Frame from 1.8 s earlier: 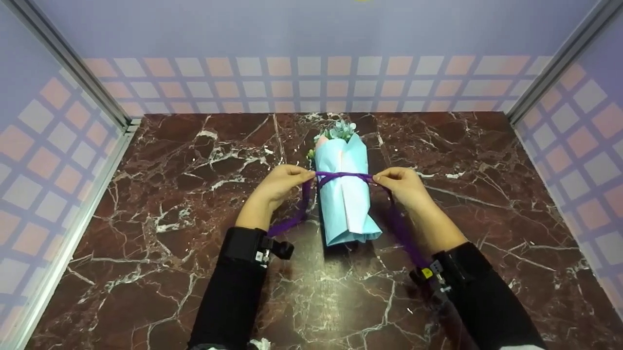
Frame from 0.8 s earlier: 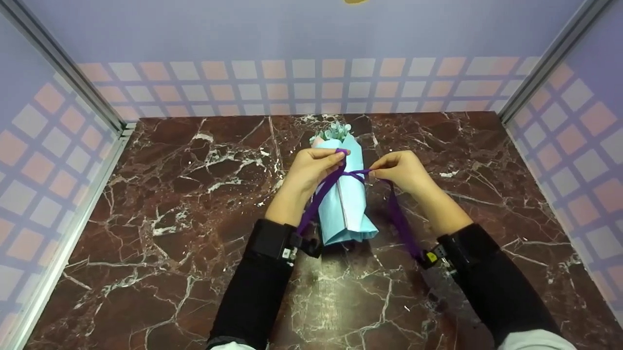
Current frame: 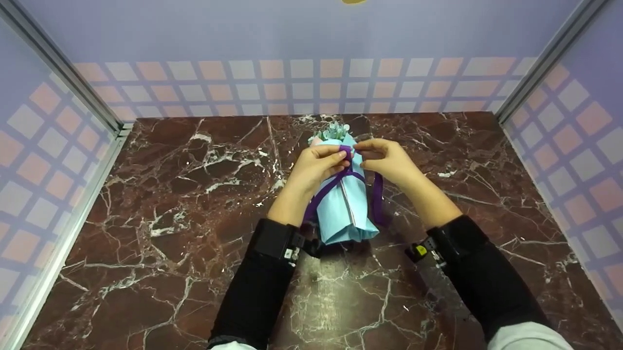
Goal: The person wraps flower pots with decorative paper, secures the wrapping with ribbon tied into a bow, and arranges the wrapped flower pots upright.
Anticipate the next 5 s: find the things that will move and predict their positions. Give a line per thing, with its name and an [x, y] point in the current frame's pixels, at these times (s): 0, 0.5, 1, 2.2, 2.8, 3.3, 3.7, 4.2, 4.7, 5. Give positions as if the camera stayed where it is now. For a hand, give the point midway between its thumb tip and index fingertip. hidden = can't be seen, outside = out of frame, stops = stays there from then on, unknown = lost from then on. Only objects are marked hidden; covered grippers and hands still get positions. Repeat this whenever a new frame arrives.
left hand: [343, 148] [344, 147] [342, 147] [338, 154] [317, 157] [314, 162] [337, 158] [349, 157] [344, 150] [343, 147]
right hand: [353, 152] [338, 153] [339, 153] [348, 152] [351, 150] [350, 150] [346, 149] [346, 149] [354, 151] [329, 185]

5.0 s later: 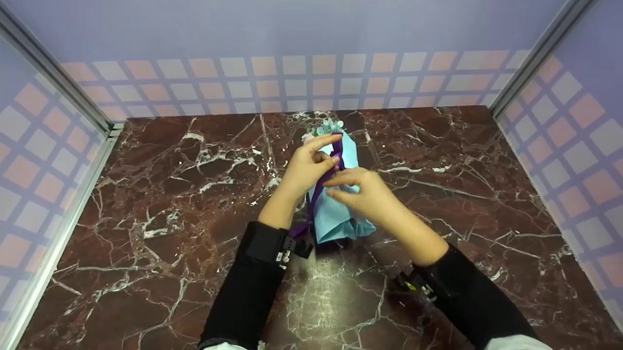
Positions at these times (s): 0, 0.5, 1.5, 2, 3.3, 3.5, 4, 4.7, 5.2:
right hand: [323, 183] [326, 181] [350, 169] [347, 170] [330, 160] [332, 159] [336, 157] stops

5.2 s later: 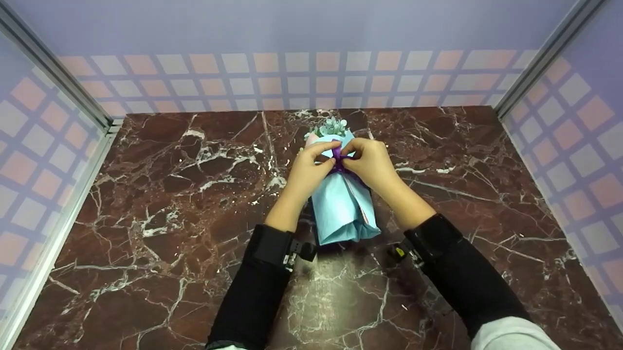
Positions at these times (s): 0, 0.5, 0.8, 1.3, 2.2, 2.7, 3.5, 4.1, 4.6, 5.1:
left hand: [334, 148] [332, 148] [331, 147] [331, 147] [326, 144] [323, 146] [319, 145] [318, 148] [316, 145] [315, 140]
right hand: [339, 155] [340, 153] [342, 151] [342, 151] [349, 147] stops

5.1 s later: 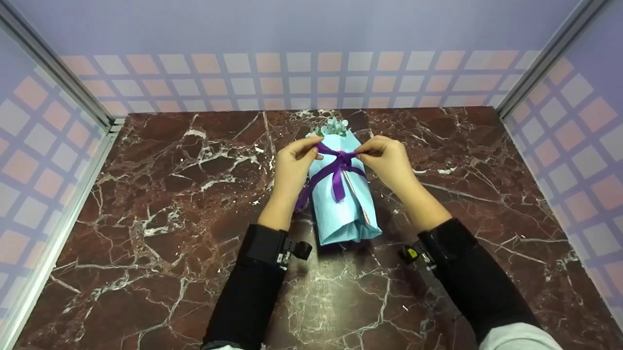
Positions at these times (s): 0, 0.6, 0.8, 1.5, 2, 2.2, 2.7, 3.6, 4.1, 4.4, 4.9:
purple satin ribbon: [343, 157] [342, 159] [342, 158] [342, 159] [342, 160] [341, 161] [342, 164] [340, 168] stops
left hand: [316, 140] [323, 149] [320, 148] [310, 146] [305, 149] [303, 150] [299, 154] [294, 160] [291, 162] [287, 163] [286, 166]
right hand: [353, 151] [353, 151] [353, 152] [356, 152] [359, 153] [361, 155] [364, 158] [369, 163] [371, 166] [372, 168] [372, 171]

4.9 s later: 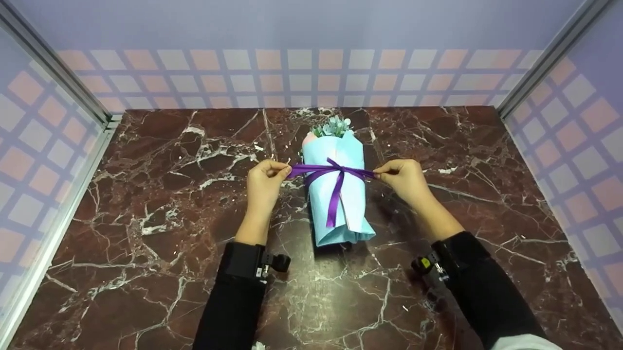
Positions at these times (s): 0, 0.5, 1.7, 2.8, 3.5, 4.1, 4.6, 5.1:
left hand: [286, 165] [285, 167] [311, 173] [297, 167] [290, 163] [289, 173] [315, 194] [324, 179]
right hand: [373, 170] [374, 172] [375, 169] [376, 171] [374, 167] [376, 164] [363, 167] [348, 160]

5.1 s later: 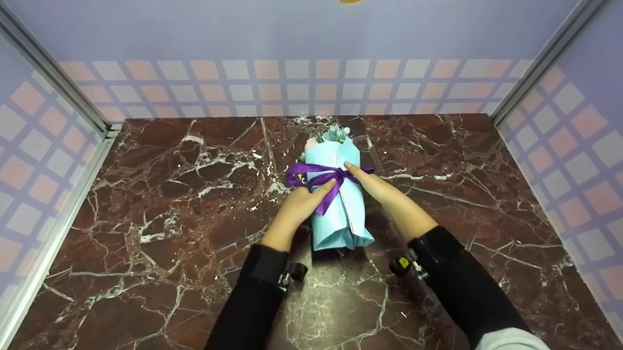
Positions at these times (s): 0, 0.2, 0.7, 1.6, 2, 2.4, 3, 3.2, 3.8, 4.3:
flower pot wrapped in light blue paper: [338, 193] [337, 191] [336, 189] [333, 153] [335, 160] [338, 168] stops
purple satin ribbon: [339, 174] [336, 174] [334, 183] [331, 186] [331, 188] [330, 196] [328, 205] stops
left hand: [322, 186] [322, 183] [324, 179] [320, 166] [322, 163] [319, 170] [318, 185] [318, 185] [318, 181] [316, 177]
right hand: [345, 167] [342, 171] [341, 181] [339, 166] [343, 164] [337, 183] [337, 191] [337, 191] stops

